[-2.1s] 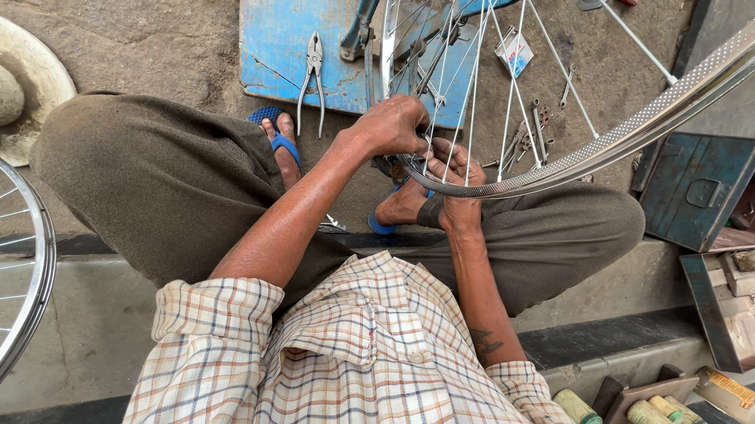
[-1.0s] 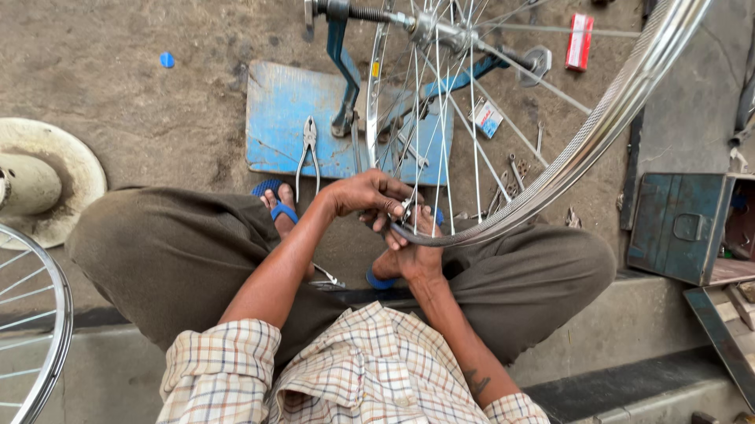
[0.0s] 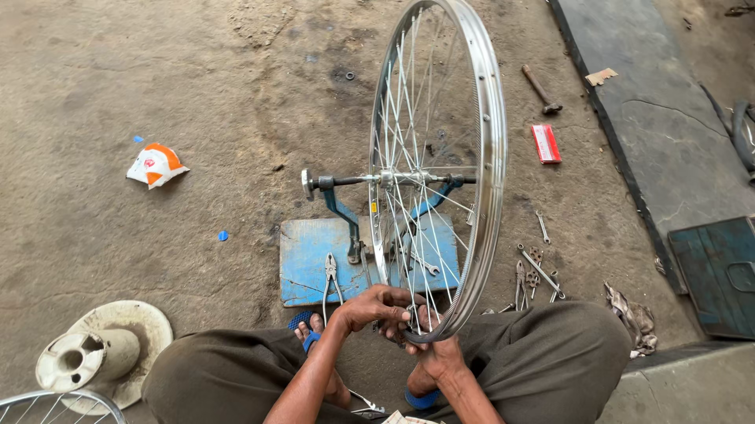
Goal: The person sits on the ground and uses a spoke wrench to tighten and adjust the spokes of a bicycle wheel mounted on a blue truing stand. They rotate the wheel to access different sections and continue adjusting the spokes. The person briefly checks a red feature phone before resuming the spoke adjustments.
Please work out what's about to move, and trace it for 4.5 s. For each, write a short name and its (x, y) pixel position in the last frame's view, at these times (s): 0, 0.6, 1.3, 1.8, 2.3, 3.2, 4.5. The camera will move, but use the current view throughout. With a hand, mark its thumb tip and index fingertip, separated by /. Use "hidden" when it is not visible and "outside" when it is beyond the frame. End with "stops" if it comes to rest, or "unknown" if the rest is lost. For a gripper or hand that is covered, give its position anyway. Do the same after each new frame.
silver spoked bicycle wheel with yellow sticker: (431, 174) (422, 175) (416, 173) (408, 175) (401, 174) (408, 174) (424, 146)
left hand: (409, 316)/(421, 302) (410, 324)/(413, 308) (412, 320)/(410, 281) (398, 281)/(384, 267) (412, 299)/(383, 262) (421, 294)/(393, 260) (419, 281)/(387, 250)
right hand: (427, 308)/(413, 312) (431, 325)/(419, 312) (430, 316)/(414, 304) (401, 320)/(405, 322) (396, 320)/(401, 308) (419, 297)/(400, 296) (489, 332)/(488, 321)

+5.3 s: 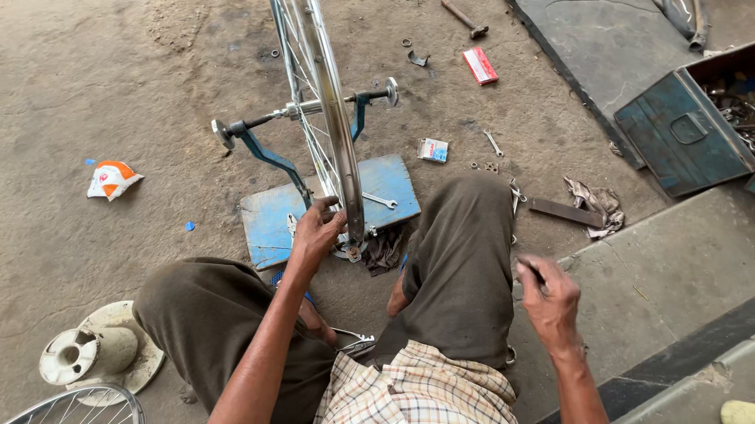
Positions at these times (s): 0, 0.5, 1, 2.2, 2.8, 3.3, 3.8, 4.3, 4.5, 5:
silver spoked bicycle wheel with yellow sticker: (321, 108) (319, 96) (321, 101) (325, 96) (334, 105) (358, 169) (367, 186) (368, 194) stops
red feature phone: hidden hidden hidden (327, 420) (317, 400) (349, 274) (392, 318) (375, 286) stops
left hand: (348, 210)/(335, 200) (341, 199)/(335, 197) (340, 194)/(336, 193) (341, 188)/(341, 181) (346, 188)/(344, 181) (356, 190)/(348, 181) (356, 189)/(350, 178) stops

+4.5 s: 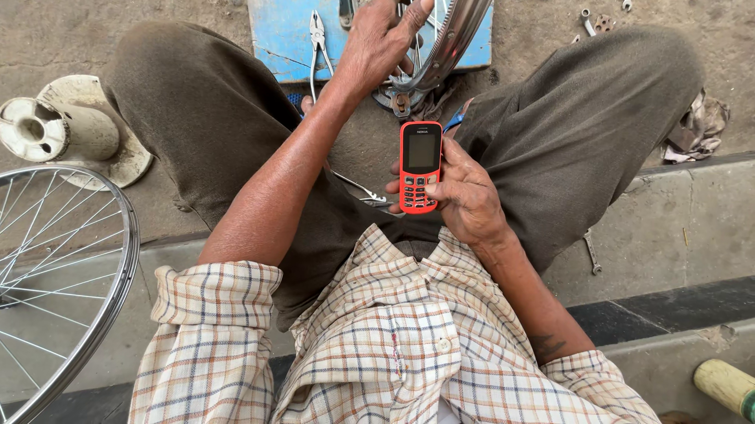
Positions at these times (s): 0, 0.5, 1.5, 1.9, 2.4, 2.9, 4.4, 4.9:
silver spoked bicycle wheel with yellow sticker: (439, 33) (439, 32) (440, 29) (438, 27) (436, 17) outside outside outside
red feature phone: (420, 167) (418, 170) (408, 174) (408, 176) (408, 175) (407, 178) hidden hidden
left hand: (426, 10)/outside (424, 11)/outside (423, 12)/outside (423, 14)/outside (425, 14)/outside (421, 13)/(410, 5) (420, 18)/(407, 10) (420, 18)/(407, 11)
right hand: (431, 189)/(414, 137) (426, 189)/(411, 141) (418, 196)/(401, 145) (419, 197)/(400, 144) (420, 197)/(403, 139) (422, 200)/(403, 146) unknown

